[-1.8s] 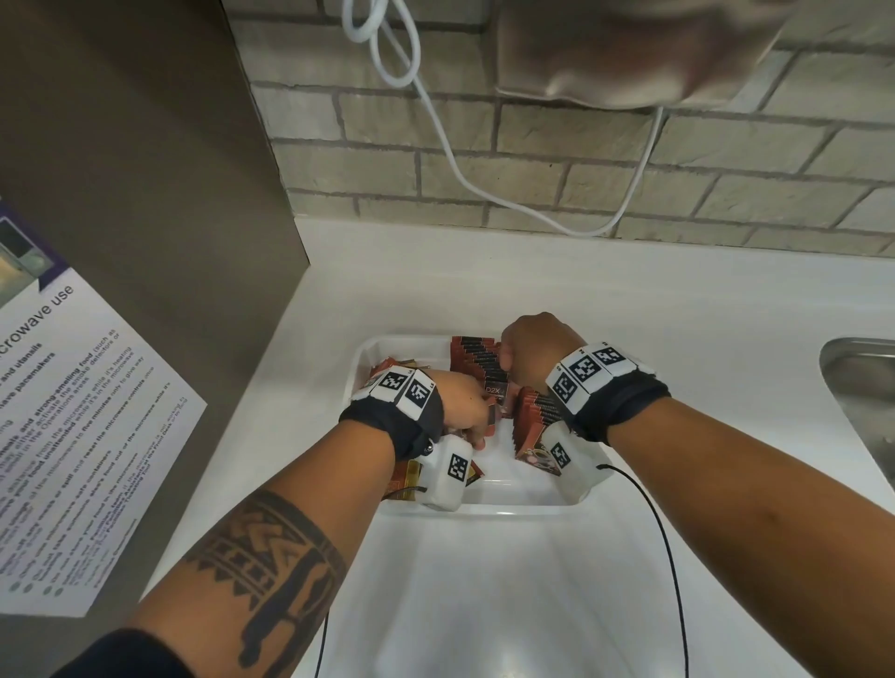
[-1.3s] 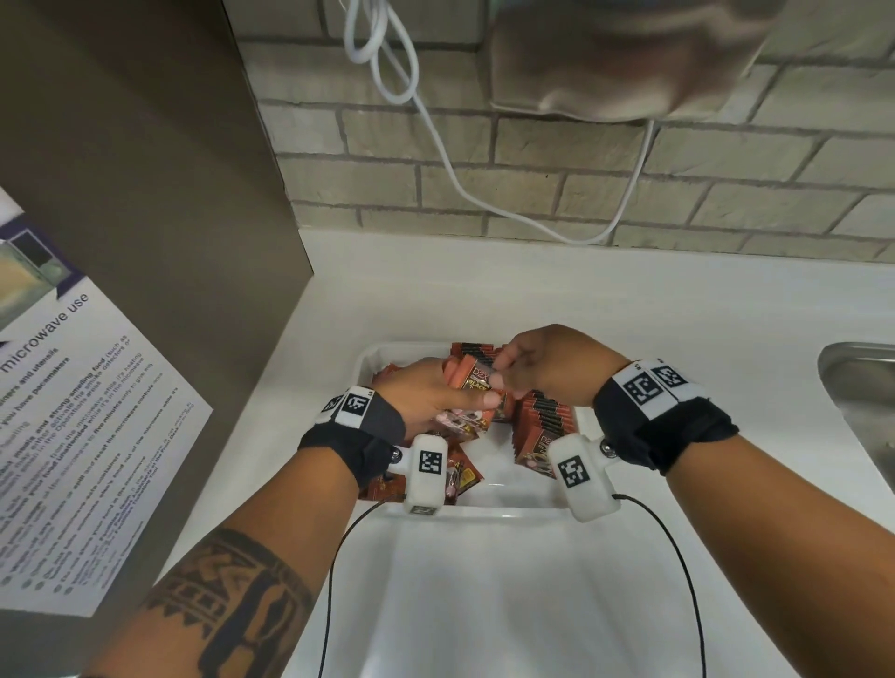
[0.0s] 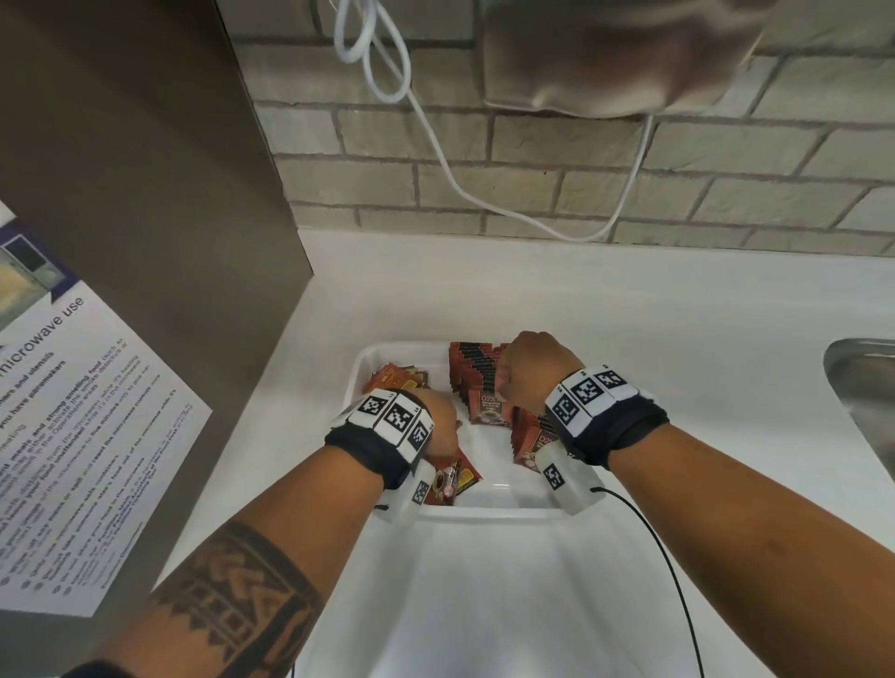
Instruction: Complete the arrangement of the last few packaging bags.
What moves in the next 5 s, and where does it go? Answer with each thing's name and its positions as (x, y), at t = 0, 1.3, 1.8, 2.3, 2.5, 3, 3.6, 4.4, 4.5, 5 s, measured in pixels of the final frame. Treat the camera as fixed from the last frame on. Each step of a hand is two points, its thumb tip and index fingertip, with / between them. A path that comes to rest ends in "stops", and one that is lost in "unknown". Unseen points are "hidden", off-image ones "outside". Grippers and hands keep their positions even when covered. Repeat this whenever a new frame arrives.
orange coffee sachet: hidden hidden (478, 397) (483, 374) (486, 398) (496, 416) hidden hidden hidden hidden
orange coffee sachet: hidden hidden hidden hidden hidden hidden hidden (475, 377) (473, 374) (488, 412)
left hand: (451, 436)/(443, 422) (465, 446)/(460, 442) (492, 430)/(481, 417) (489, 413)/(488, 386) (440, 436)/(433, 430) (484, 455)/(469, 456) (486, 454)/(472, 451) (483, 411)/(489, 388) (490, 414)/(489, 382) (459, 450)/(440, 449)
right hand: (506, 385)/(510, 389) (518, 373)/(512, 381) (493, 378)/(504, 382) (495, 356)/(496, 354) (503, 369)/(499, 372) (499, 400)/(496, 398) (501, 405)/(497, 399) (484, 362)/(488, 355) (483, 356)/(486, 352) (496, 387)/(493, 394)

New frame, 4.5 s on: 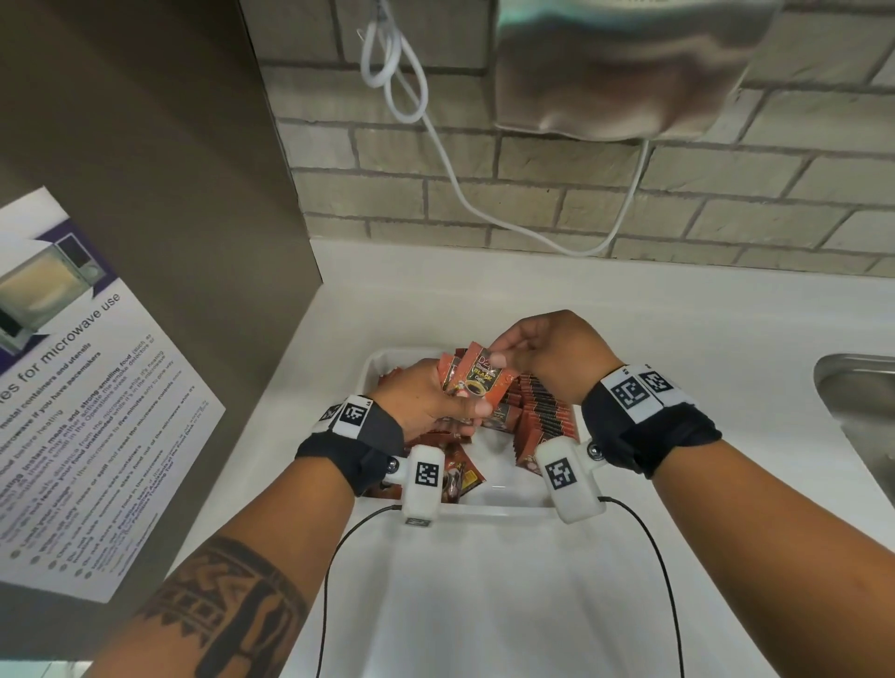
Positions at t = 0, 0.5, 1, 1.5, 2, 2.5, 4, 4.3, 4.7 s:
orange coffee sachet: (480, 376) (492, 414) (498, 422) hidden hidden hidden hidden hidden hidden
left hand: (495, 414)/(494, 385) (464, 450)/(446, 450) (499, 462)/(476, 460) (500, 457)/(476, 455) (500, 459)/(476, 453) (503, 459)/(483, 457) (542, 488)/(517, 483) (546, 483)/(522, 475) (545, 484)/(518, 474)
right hand: (490, 358)/(493, 356) (500, 391)/(497, 397) (500, 400)/(497, 403) (497, 404)/(495, 408) (500, 407)/(496, 396) (511, 413)/(500, 405) (566, 435)/(563, 426) (556, 428)/(558, 423) (558, 438)/(560, 429)

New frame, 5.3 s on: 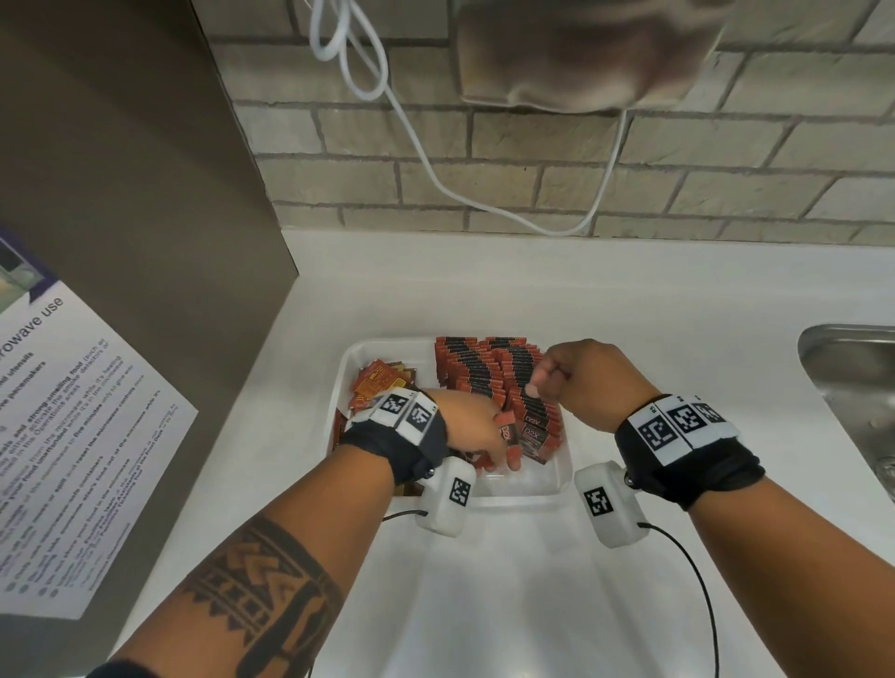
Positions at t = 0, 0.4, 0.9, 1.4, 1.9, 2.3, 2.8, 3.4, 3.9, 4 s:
orange coffee sachet: hidden (463, 370) (470, 397) (477, 416) (481, 414) hidden hidden hidden hidden hidden
orange coffee sachet: hidden hidden hidden hidden hidden hidden (471, 411) (464, 367) (483, 420) (484, 420)
left hand: (506, 463)/(505, 464) (483, 401)/(494, 376) (440, 420)/(422, 417) (472, 452)/(448, 455) (478, 448)/(456, 448) (480, 448)/(457, 448) (460, 450)/(456, 450) (472, 400)/(459, 395) (451, 456)/(454, 452) (460, 458)/(450, 460)
right hand: (536, 384)/(536, 387) (484, 366)/(482, 355) (489, 369)/(485, 372) (487, 390)/(489, 400) (490, 394)/(489, 401) (495, 383)/(490, 391) (498, 388)/(492, 388) (482, 355)/(482, 354) (482, 399)/(485, 400) (482, 402)/(486, 400)

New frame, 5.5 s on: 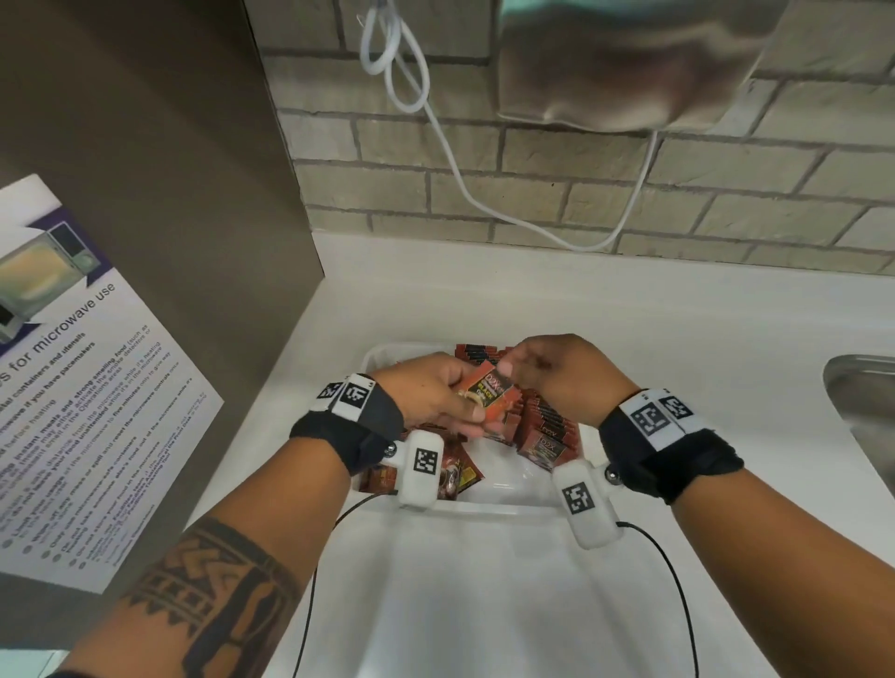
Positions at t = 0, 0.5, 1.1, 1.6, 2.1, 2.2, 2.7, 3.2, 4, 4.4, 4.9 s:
orange coffee sachet: (488, 391) (487, 362) (492, 420) (499, 427) (500, 425) (500, 425) hidden hidden hidden hidden hidden
bunch of orange coffee sachets: (457, 470) (457, 470) (457, 470) (457, 470) (457, 470) (457, 470) (457, 470) (416, 465) (407, 462) (406, 465) (394, 457)
left hand: (483, 420)/(498, 406) (501, 396)/(508, 371) (476, 445)/(442, 450) (483, 459)/(494, 443) (487, 460)/(496, 446) (486, 459)/(494, 448) (430, 446)/(452, 441) (429, 428)/(438, 426) (414, 455)/(432, 441) (418, 454)/(441, 440) (406, 453)/(436, 434)
right hand: (498, 363)/(500, 372) (508, 345)/(509, 352) (508, 403)/(507, 408) (502, 415)/(502, 416) (507, 409)/(504, 408) (509, 405)/(503, 401) (457, 464)/(469, 485) (448, 459)/(462, 468) (444, 460)/(461, 449) (438, 468)/(457, 453) (418, 459)/(445, 470)

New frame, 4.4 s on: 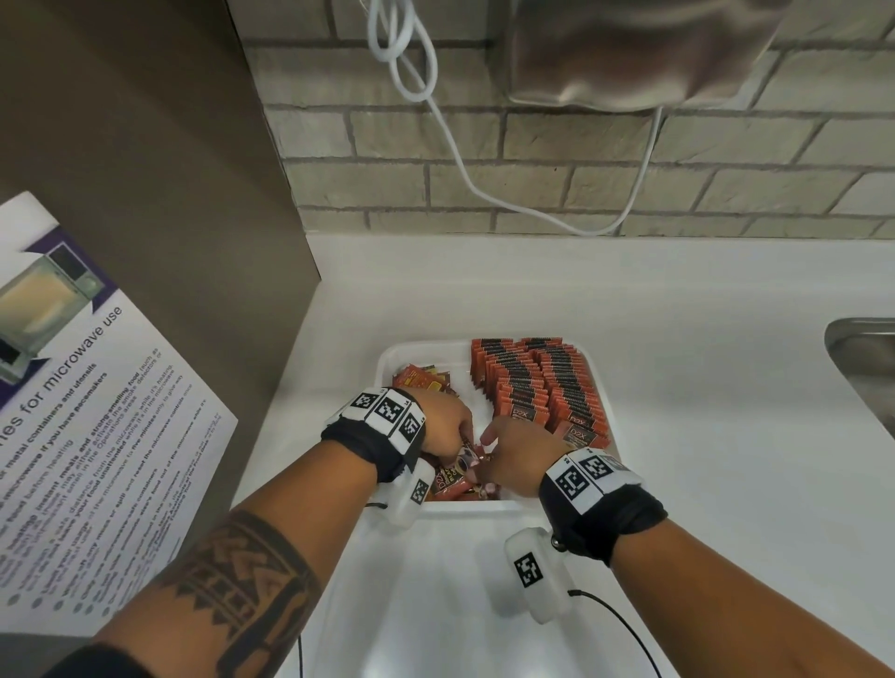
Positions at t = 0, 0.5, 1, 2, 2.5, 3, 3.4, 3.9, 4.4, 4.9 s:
bunch of orange coffee sachets: (459, 472) (452, 465) (477, 440) (517, 430) (477, 347) (496, 338) (513, 349) (467, 364) (442, 333) (486, 317)
left hand: (448, 456)/(468, 439) (438, 456)/(466, 433) (426, 436)/(445, 437) (429, 453)/(442, 436) (446, 348)/(458, 339) (483, 345)/(485, 315) (488, 350)/(483, 311) (464, 342)/(463, 329) (436, 313)/(441, 303) (459, 306)/(463, 297)
right hand: (473, 468)/(488, 451) (452, 462)/(482, 470) (485, 430)/(498, 444) (506, 406)/(528, 428) (483, 335)/(475, 335) (491, 336)/(507, 310) (499, 352)/(504, 300) (466, 364)/(484, 331) (479, 344)/(497, 324) (502, 361)/(493, 328)

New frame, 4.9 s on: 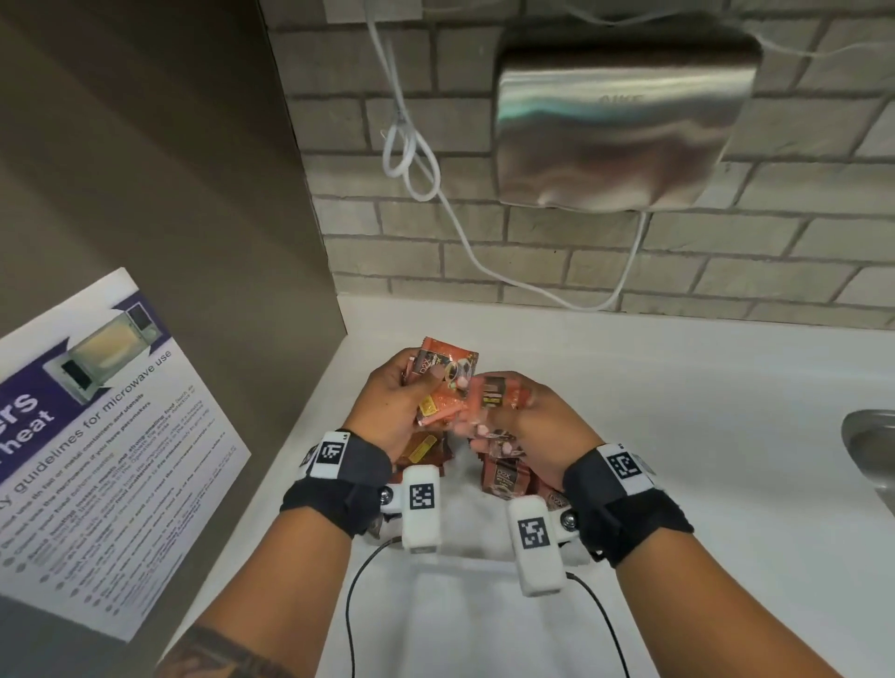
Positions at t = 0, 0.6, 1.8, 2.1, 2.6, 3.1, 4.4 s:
bunch of orange coffee sachets: (445, 382) (422, 407) (432, 394) (444, 405) (437, 410) (423, 406) (434, 391)
left hand: (443, 369)/(448, 361) (434, 389)/(441, 382) (444, 375)/(436, 355) (463, 417)/(459, 374) (466, 416)/(445, 381) (419, 379)/(429, 378) (460, 397)/(432, 352)
right hand: (476, 421)/(472, 391) (472, 411)/(457, 374) (448, 417)/(466, 374) (467, 379)/(480, 355) (467, 390)/(472, 355) (461, 386)/(457, 337) (441, 427)/(442, 388)

